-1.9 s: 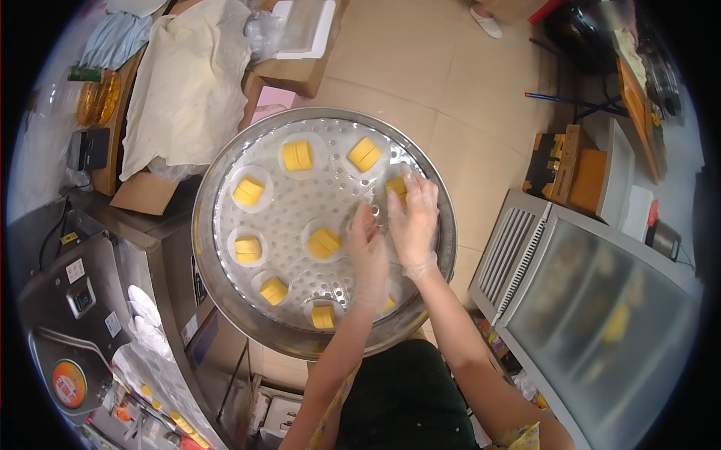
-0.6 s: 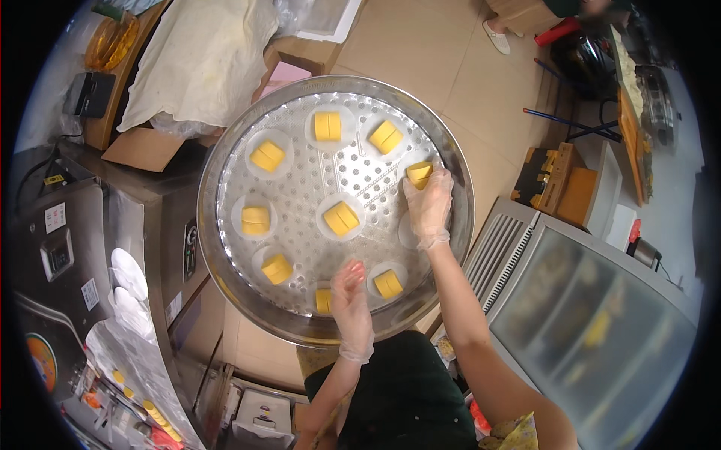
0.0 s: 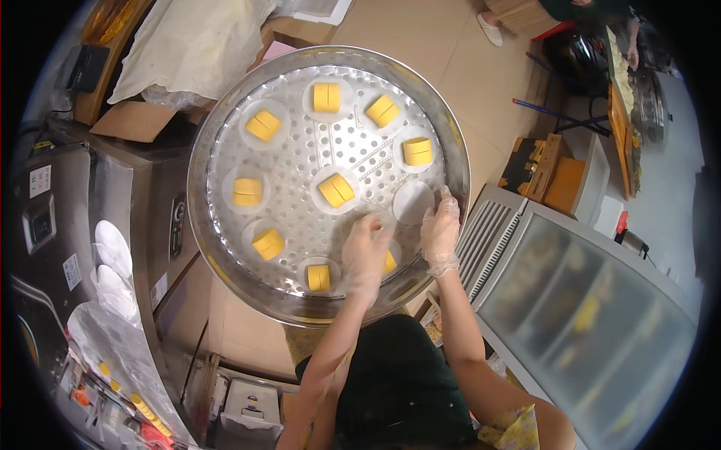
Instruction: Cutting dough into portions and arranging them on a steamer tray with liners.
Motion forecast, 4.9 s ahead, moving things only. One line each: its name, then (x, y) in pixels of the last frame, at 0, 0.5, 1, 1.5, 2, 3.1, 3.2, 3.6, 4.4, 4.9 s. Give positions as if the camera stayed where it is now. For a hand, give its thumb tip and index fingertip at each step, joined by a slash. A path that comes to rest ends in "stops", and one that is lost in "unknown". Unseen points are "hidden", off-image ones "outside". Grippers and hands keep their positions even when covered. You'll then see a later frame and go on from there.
yellow dough piece: hidden hidden (137, 396) (137, 396) (142, 390) (141, 388) (147, 381) (377, 286) (413, 212) (413, 212)
left hand: (386, 229)/(376, 218) (397, 221)/(389, 222) (242, 321)/(240, 319) (156, 396)/(158, 397) (159, 402)/(161, 403) (152, 424)/(143, 389) (153, 415)/(146, 377) (131, 357)/(120, 342) (128, 337)/(120, 336) (201, 334)/(172, 331)
right hand: (431, 210)/(445, 188) (435, 216)/(450, 195) (304, 286)/(292, 256) (142, 394)/(123, 386) (151, 392)/(135, 387) (151, 396)/(128, 366) (156, 389)/(138, 357) (359, 288)/(395, 262) (406, 227)/(444, 214) (387, 277)/(379, 273)

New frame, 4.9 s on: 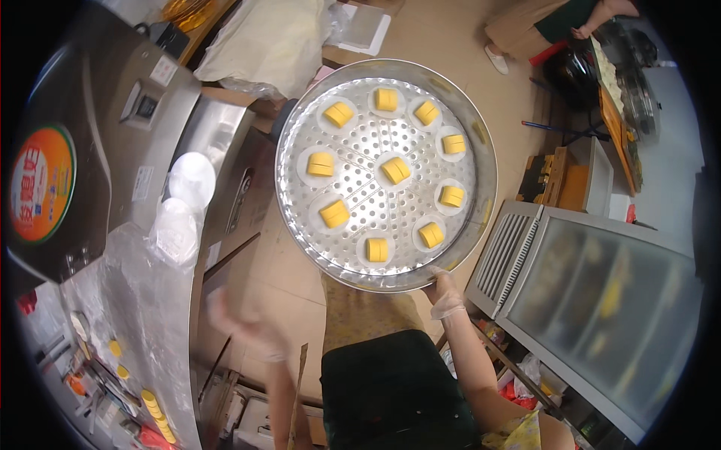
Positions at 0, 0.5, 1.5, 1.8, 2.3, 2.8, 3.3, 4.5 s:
perforated steel steamer tray: (386, 175) (385, 176) (541, 247) (526, 254) (440, 273) (338, 196) (295, 185) hidden
steel steamer tray with mesh mat: hidden hidden (368, 158) (382, 92) (462, 127) (461, 180) (414, 184) (389, 175)
left hand: (253, 298)/(221, 293) (352, 277)/(342, 255) (346, 251)/(349, 242) (353, 184)/(360, 177) (435, 248)/(431, 236) (424, 291)/(417, 274) (399, 296)/(368, 284) (312, 218)/(273, 217)
right hand: (428, 265)/(419, 264) (431, 274)/(428, 268) (520, 339)/(520, 334) (506, 341)/(506, 336) (452, 285)/(448, 274) (425, 252)/(420, 242) (525, 239)/(510, 231) (494, 141)/(502, 135)

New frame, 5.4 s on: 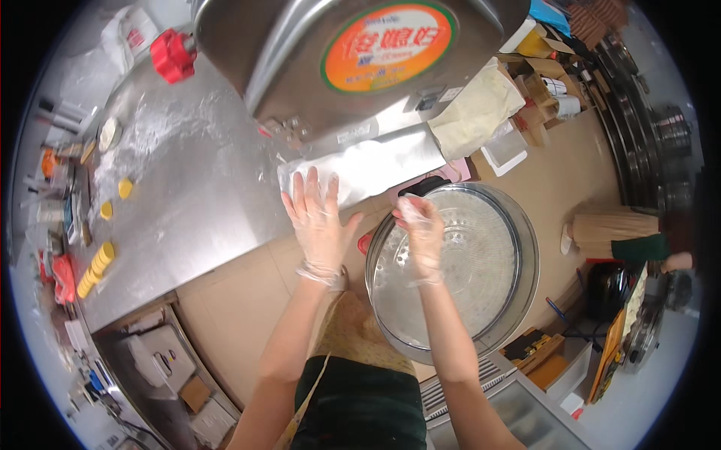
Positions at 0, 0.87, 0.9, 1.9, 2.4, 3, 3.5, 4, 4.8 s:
stack of white paper liners: (363, 169) (381, 183) (382, 182) (443, 247) (423, 243) (447, 241) (445, 246) (459, 250) (460, 262)
left hand: (353, 212)/(336, 176) (332, 207)/(333, 185) (332, 207)/(333, 184) (429, 254)/(425, 253) (413, 251)/(410, 250) (435, 248)/(429, 244) (436, 252)/(430, 249) (447, 255)/(441, 252) (449, 266)/(443, 263)
right hand: (402, 203)/(406, 200) (394, 198)/(396, 201) (392, 198)/(394, 199) (463, 259)/(462, 259) (459, 219)/(461, 221) (462, 255)/(462, 256) (484, 241)/(485, 243) (465, 268)/(465, 269) (493, 279)/(491, 281)

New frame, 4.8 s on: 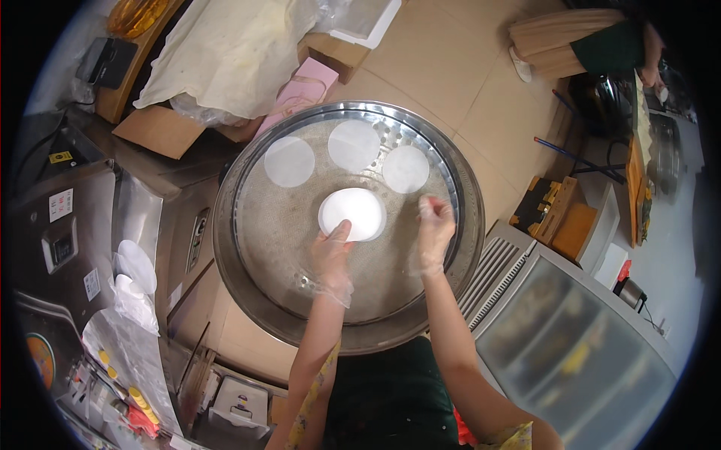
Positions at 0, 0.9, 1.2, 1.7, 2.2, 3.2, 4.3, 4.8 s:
stack of white paper liners: (351, 215) (359, 228) (371, 240) (337, 242) (342, 253) (332, 258) (298, 267) (248, 282)
left hand: (346, 222)/(342, 217) (354, 234)/(349, 227) (367, 246)/(363, 237) (330, 246)/(328, 240) (331, 257)/(329, 248) (323, 262)/(320, 254) (292, 272)/(289, 262) (244, 291)/(241, 282)
right hand: (421, 199)/(423, 201) (443, 228)/(443, 229) (399, 240)/(400, 240) (425, 254)/(428, 252) (418, 253)/(427, 250) (399, 285)/(407, 283) (345, 272)/(351, 267) (321, 265)/(324, 263)

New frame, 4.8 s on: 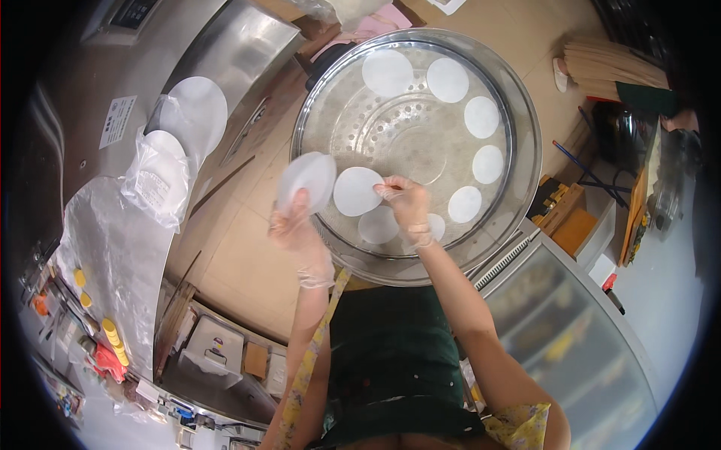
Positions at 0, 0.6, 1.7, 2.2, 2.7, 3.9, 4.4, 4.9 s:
yellow dough piece: hidden hidden hidden hidden (108, 337) (116, 337) (129, 350) (124, 340)
left hand: (301, 193)/(295, 184) (299, 201)/(293, 189) (378, 201)/(367, 182) (349, 259)/(346, 239) (316, 305)/(314, 294) (151, 351)/(145, 344) (140, 353)/(138, 343) (143, 356)/(141, 346)
right hand: (378, 186)/(381, 186) (348, 188)/(352, 182) (433, 162)/(441, 161) (439, 238)/(440, 229) (398, 273)/(398, 265) (115, 323)/(111, 316) (149, 346)/(124, 335) (139, 330)/(118, 324)

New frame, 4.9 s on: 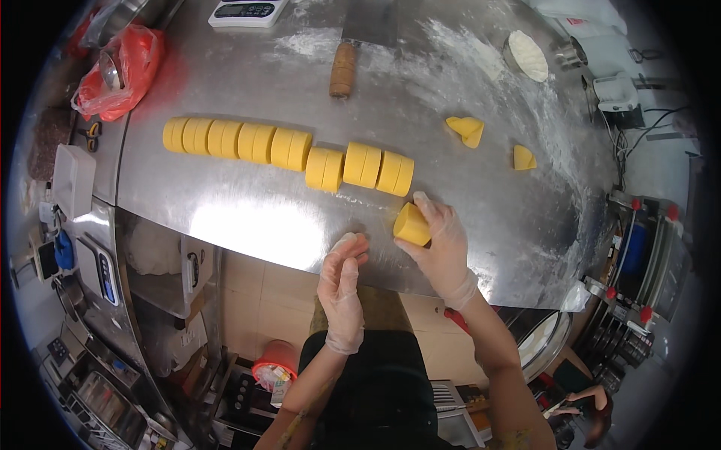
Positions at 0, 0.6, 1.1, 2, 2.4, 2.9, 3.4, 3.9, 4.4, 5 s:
yellow dough piece: (412, 225) (369, 254) (337, 254) (353, 259) (490, 313) (527, 351) (533, 346) (538, 340) (536, 308) (572, 324)
yellow dough piece: (394, 173) (394, 173) (393, 175) (425, 194) (531, 322) (524, 348) (526, 339) stops
left hand: (350, 259)/(354, 241) (318, 238)/(365, 218) (286, 245)/(334, 222) (296, 243)/(344, 225) (456, 279)/(481, 279) (522, 327)/(522, 335) (531, 325)/(526, 331) (542, 323)/(532, 325) (531, 339)/(524, 330) (510, 325)/(515, 316)
right hand: (403, 240)/(417, 197) (413, 214)/(444, 172) (382, 202)/(390, 143) (403, 212)/(435, 153) (513, 323)/(547, 310) (518, 344)/(530, 349) (518, 335)/(531, 341) (525, 338)/(538, 335) (532, 300)/(535, 309) (555, 319)/(563, 312)

